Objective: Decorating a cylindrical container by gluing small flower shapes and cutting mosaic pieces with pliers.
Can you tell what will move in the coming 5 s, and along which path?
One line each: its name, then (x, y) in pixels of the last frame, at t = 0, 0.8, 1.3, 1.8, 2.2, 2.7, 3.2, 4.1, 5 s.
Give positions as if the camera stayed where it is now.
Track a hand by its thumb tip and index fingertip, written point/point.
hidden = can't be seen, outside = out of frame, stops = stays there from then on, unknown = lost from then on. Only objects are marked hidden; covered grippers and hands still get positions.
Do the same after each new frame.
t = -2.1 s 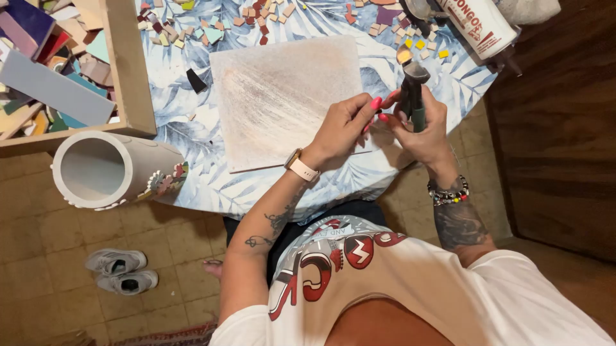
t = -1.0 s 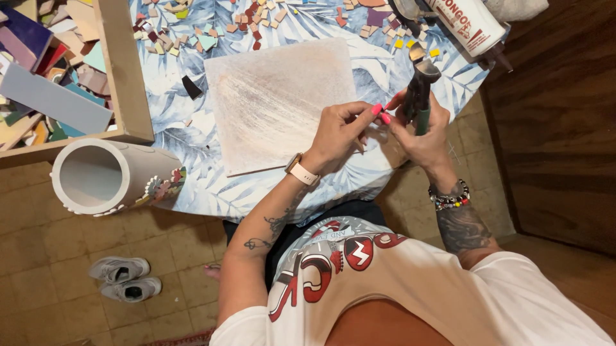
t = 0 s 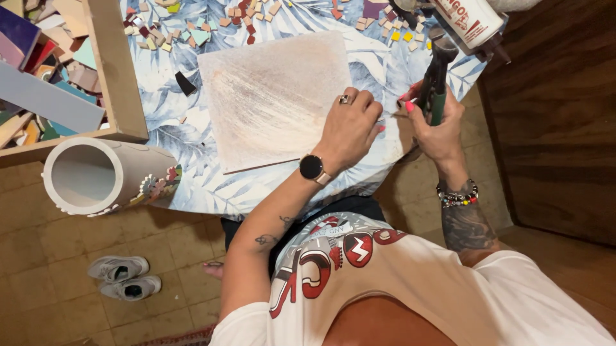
green-handled tile pliers: (435, 79) (414, 92) (415, 94) (428, 122) (420, 134) (417, 131) (412, 129) (422, 135) (424, 77)
tiny black tile chip: hidden (376, 123) (383, 117) (384, 111) (388, 119) hidden hidden hidden hidden
left hand: (382, 126)/(377, 115) (381, 116)/(382, 122) (381, 110)/(384, 126) (381, 105)/(383, 117) (383, 112)/(384, 121) (376, 112)/(375, 121) (369, 113)/(374, 116) (378, 115)/(392, 114) (280, 121)/(278, 118)
right hand: (407, 100)/(413, 88) (383, 120)/(392, 103) (385, 119)/(392, 104) (435, 143)/(436, 121) (423, 149)/(423, 128) (417, 143)/(418, 124) (409, 140)/(411, 126) (423, 140)/(424, 138) (416, 105)/(442, 75)

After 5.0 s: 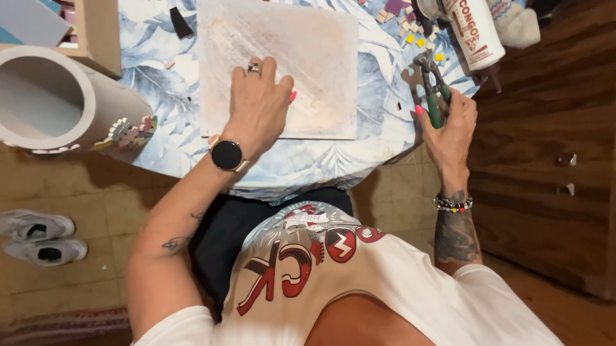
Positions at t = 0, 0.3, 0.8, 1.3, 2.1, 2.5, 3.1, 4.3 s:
green-handled tile pliers: (432, 85) (425, 83) (414, 82) (434, 84) (442, 100) (437, 101) (452, 73) (429, 82)
left hand: (283, 93)/(280, 89) (332, 100)/(315, 85) (366, 117)/(361, 111) (395, 114)/(394, 94) (393, 106)/(393, 110) (388, 104)/(391, 114) (370, 125)/(365, 124) (253, 106)/(243, 100)
right hand: (418, 110)/(449, 87) (406, 112)/(422, 104) (403, 114)/(416, 97) (419, 117)/(431, 98) (391, 120)/(416, 107) (390, 117)/(412, 106) (430, 95)/(460, 87) (281, 98)/(283, 92)

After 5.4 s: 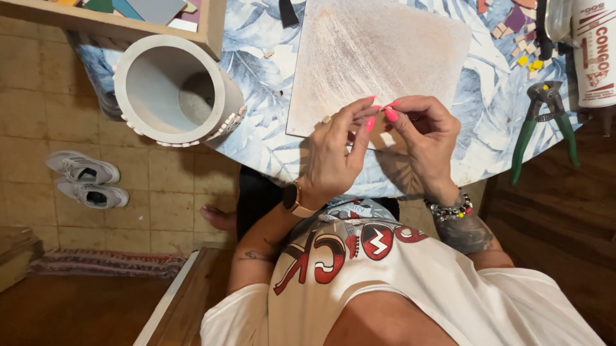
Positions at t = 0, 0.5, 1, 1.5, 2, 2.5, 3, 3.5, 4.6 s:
tiny black tile chip: (383, 109) (382, 112) (385, 130) (383, 132) hidden hidden hidden hidden hidden
left hand: (370, 121)/(371, 98) (372, 119)/(369, 118) (379, 123)/(376, 133) (377, 129)/(377, 131) (380, 176)/(382, 145) (376, 185)/(380, 146) (385, 192)/(382, 148) (384, 194)/(382, 148) (380, 165)/(394, 143)
right hand: (388, 111)/(394, 106) (386, 116)/(383, 113) (406, 124)/(397, 114) (390, 124)/(383, 144) (413, 137)/(420, 133) (326, 30)/(336, 30) (393, 120)/(402, 117) (418, 147)/(425, 148) (408, 156)/(402, 162)

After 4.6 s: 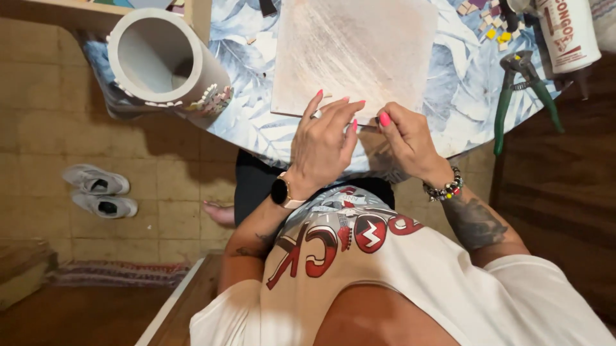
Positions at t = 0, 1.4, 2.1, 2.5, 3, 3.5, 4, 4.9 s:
left hand: (355, 127)/(364, 102) (358, 124)/(359, 114) (368, 169)/(357, 121) (369, 172)/(357, 121) (366, 137)/(371, 104) (354, 132)/(357, 97) (351, 135)/(355, 99) (360, 164)/(355, 123)
right hand: (382, 118)/(379, 128) (367, 107)/(366, 119) (374, 99)/(376, 104) (347, 62)/(356, 71) (377, 114)/(373, 125) (367, 106)/(357, 115) (359, 106)/(356, 116) (358, 72)/(362, 70)

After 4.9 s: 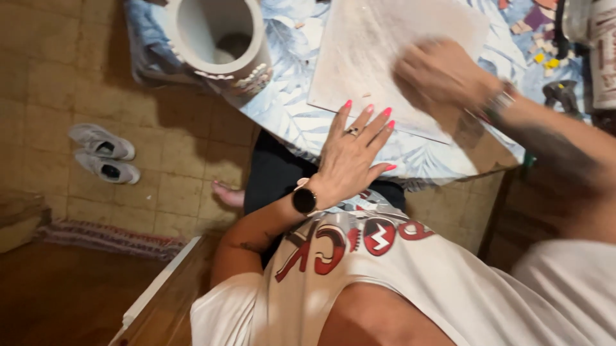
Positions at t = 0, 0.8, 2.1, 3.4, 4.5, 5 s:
gray cylindrical container with mosaic flowers: (223, 40) (223, 40) (223, 40) (223, 40) (216, 28) (216, 30)
left hand: (390, 167)/(392, 124) (395, 147)/(413, 128) (392, 67)/(404, 54) (381, 85)/(396, 60) (229, 87)/outside (234, 70)/outside
right hand: (401, 74)/(406, 71) (404, 130)/(393, 140) (395, 70)/(389, 85) (396, 72)/(387, 90) (395, 100)/(386, 123) (394, 100)/(404, 105)

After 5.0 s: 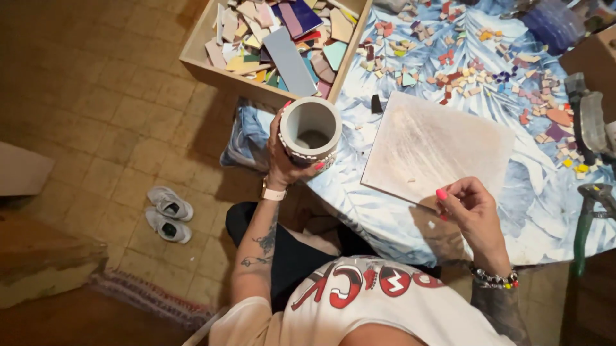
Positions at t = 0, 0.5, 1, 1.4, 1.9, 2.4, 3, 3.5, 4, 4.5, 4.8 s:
gray cylindrical container with mosaic flowers: (310, 135) (323, 136) (401, 174) (402, 186) (409, 192) stops
tiny black tile chip: hidden hidden hidden (441, 212) (428, 197) (429, 197) (431, 201) (430, 200) (428, 200) stops
left hand: (319, 161)/(282, 109) (315, 141)/(299, 108) (407, 152)/(405, 150) (398, 164)/(401, 157) (405, 172)/(409, 161) (410, 174)/(412, 162) (415, 175)/(414, 161) (416, 176)/(413, 164) (413, 177)/(410, 164) (409, 177)/(408, 165) (408, 176)/(409, 164)
right hand: (441, 192)/(450, 197) (469, 197)/(468, 188) (481, 208)/(485, 201) (451, 206)/(457, 202) (435, 197)/(438, 193) (431, 198)/(437, 194) (437, 202)/(443, 196) (435, 203)/(443, 199) (434, 201)/(440, 198) (437, 204)/(440, 198) (449, 205)/(453, 200)

